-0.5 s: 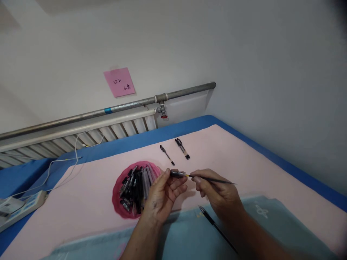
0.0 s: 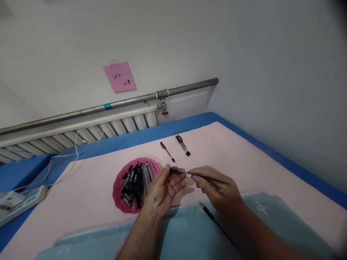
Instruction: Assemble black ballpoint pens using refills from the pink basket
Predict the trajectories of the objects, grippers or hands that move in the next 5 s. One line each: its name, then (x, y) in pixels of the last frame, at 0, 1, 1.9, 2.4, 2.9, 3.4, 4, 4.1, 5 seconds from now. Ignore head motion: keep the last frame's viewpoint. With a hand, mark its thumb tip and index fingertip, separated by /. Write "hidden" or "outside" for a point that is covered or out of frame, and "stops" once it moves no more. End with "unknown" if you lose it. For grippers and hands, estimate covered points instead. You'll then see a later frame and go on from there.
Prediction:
thin black ink refill: (206, 178) (203, 179) (205, 173) (201, 173) (208, 169) (212, 170) (210, 173) (210, 174) (201, 171)
left hand: (170, 165)/(176, 168) (170, 165)/(174, 168) (172, 167)/(177, 169) (172, 168)/(177, 170) (167, 165)/(172, 167) (170, 166)/(175, 166) (174, 168)/(178, 166) (173, 168)/(178, 166) (179, 173)/(175, 168)
right hand: (196, 176)/(189, 172) (195, 177)/(188, 174) (194, 172)/(190, 171) (195, 169)/(193, 171) (202, 165)/(202, 166) (202, 167)/(201, 168) (197, 171)/(194, 171) (197, 171)/(193, 172) (192, 171)/(194, 171)

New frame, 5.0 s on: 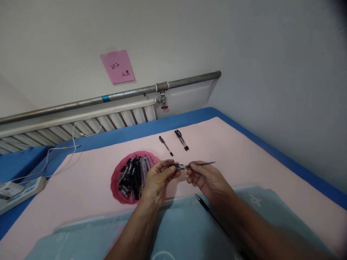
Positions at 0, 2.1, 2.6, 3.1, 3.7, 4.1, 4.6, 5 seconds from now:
black and clear pen cap: (178, 167) hidden hidden (179, 150) (187, 158) (180, 171) (177, 175) (177, 177)

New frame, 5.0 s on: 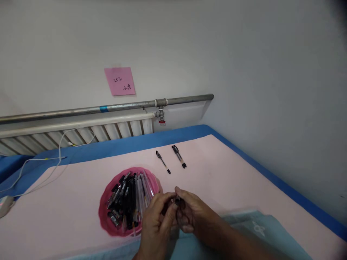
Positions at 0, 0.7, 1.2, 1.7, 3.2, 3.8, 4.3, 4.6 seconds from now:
black and clear pen cap: (178, 201) (182, 200) (176, 195) (173, 191) (168, 192) (159, 187) (138, 187) (136, 186)
thin black ink refill: hidden hidden hidden (163, 227) (163, 227) (163, 227) (173, 217) (178, 212)
left hand: (175, 202)/(178, 195) (177, 203)/(180, 195) (173, 201)/(173, 199) (170, 197)/(168, 191) (167, 194)/(168, 189) (158, 187)/(159, 183) (136, 184)/(139, 180) (135, 184)/(136, 179)
right hand: (175, 186)/(174, 202) (175, 186)/(173, 209) (178, 180)/(174, 196) (181, 185)/(178, 187) (177, 201)/(176, 197) (180, 195)/(179, 194) (168, 204)/(160, 204) (162, 205)/(158, 210)

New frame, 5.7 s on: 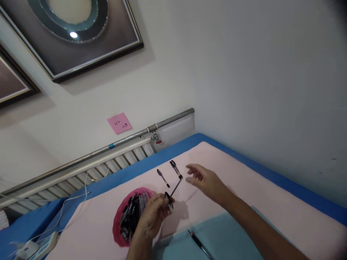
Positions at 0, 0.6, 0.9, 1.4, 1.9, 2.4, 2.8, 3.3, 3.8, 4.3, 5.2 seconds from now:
black and clear pen cap: (169, 200) (174, 191) (168, 185) (168, 184) (164, 182) (164, 181) (166, 182) (168, 183) stops
thin black ink refill: (176, 188) (188, 169) (177, 176) (175, 175) (170, 173) (169, 174) (169, 174) (174, 176) (175, 176) (175, 176) (179, 173)
left hand: (169, 199)/(169, 202) (173, 189)/(173, 187) (166, 186)/(163, 182) (167, 185)/(165, 183) (164, 183)/(164, 180) (163, 183)/(163, 179) (164, 183)/(165, 180) (168, 184)/(167, 182) stops
right hand: (189, 178)/(184, 173) (188, 171)/(189, 177) (182, 182)/(181, 185) (181, 182)/(178, 185) (181, 180)/(180, 181) (178, 180)/(178, 181) (177, 180)/(177, 181) (179, 181)/(180, 185) (181, 181)/(182, 183) stops

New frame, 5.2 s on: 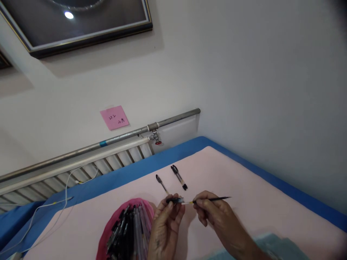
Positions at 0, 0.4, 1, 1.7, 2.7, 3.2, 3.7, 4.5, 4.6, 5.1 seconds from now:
thin black ink refill: (207, 200) (211, 201) (207, 202) (206, 201) (205, 210) (205, 202) (202, 201) (207, 200) (207, 199) (206, 204)
left hand: (171, 201)/(170, 197) (172, 203)/(170, 198) (175, 204)/(175, 200) (177, 205)/(174, 202) (177, 205)/(174, 203) (178, 204)/(175, 200) (179, 204)/(176, 201) (173, 203)/(170, 203) (173, 203)/(171, 203) (175, 203)/(173, 202)
right hand: (197, 199)/(196, 206) (198, 197)/(198, 206) (196, 200)/(195, 207) (196, 200)/(193, 206) (196, 206)/(190, 210) (194, 202)/(192, 205) (193, 201)/(195, 206) (198, 197)/(201, 204) (198, 198)/(200, 204) (194, 203)/(192, 207)

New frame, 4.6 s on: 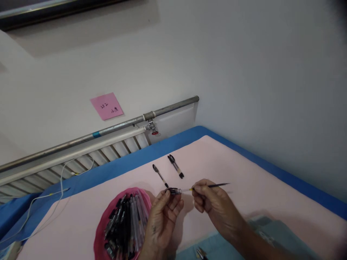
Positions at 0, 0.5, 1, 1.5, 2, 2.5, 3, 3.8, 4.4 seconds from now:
black and clear pen cap: (173, 191) (175, 192) (177, 195) (179, 197) (179, 200) (177, 198) (179, 197) (180, 198) (176, 197)
thin black ink refill: (205, 187) (203, 192) (199, 198) (201, 190) (198, 193) (205, 189) (203, 194) (199, 189) (203, 186)
left hand: (170, 192)/(168, 192) (172, 191)/(170, 191) (172, 190)/(173, 191) (174, 190)/(177, 196) (173, 190)/(177, 198) (173, 188)/(177, 199) (173, 190)/(178, 198) (175, 190)/(180, 202) (173, 188)/(178, 199)
right hand: (195, 186)/(197, 192) (191, 191)/(189, 195) (189, 198)/(183, 200) (190, 193)/(190, 199) (191, 196)/(193, 202) (193, 191)/(194, 198) (189, 193)/(187, 199) (188, 191)/(192, 196) (196, 183)/(202, 190)

